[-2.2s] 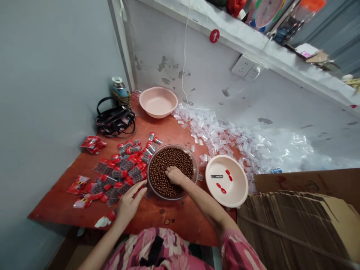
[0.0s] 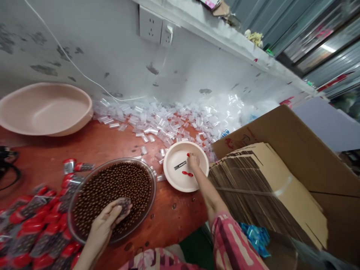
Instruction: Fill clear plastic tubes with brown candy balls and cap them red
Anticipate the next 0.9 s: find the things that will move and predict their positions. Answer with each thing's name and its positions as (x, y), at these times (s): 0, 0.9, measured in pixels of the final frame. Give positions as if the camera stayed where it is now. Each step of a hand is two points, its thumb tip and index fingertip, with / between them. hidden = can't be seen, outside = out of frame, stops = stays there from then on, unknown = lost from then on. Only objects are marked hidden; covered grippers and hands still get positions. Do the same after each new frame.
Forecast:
clear plastic tube: (124, 207) (125, 235)
red plastic cap: (188, 155) (135, 218)
left hand: (121, 207)/(122, 199) (125, 232)/(130, 218)
right hand: (189, 157)/(189, 155) (135, 233)/(128, 223)

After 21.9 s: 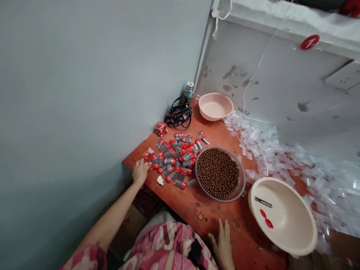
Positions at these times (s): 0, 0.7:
left hand: (147, 164)/(144, 159) (150, 154)/(145, 154)
right hand: (213, 233)/(221, 221) (208, 248)/(212, 238)

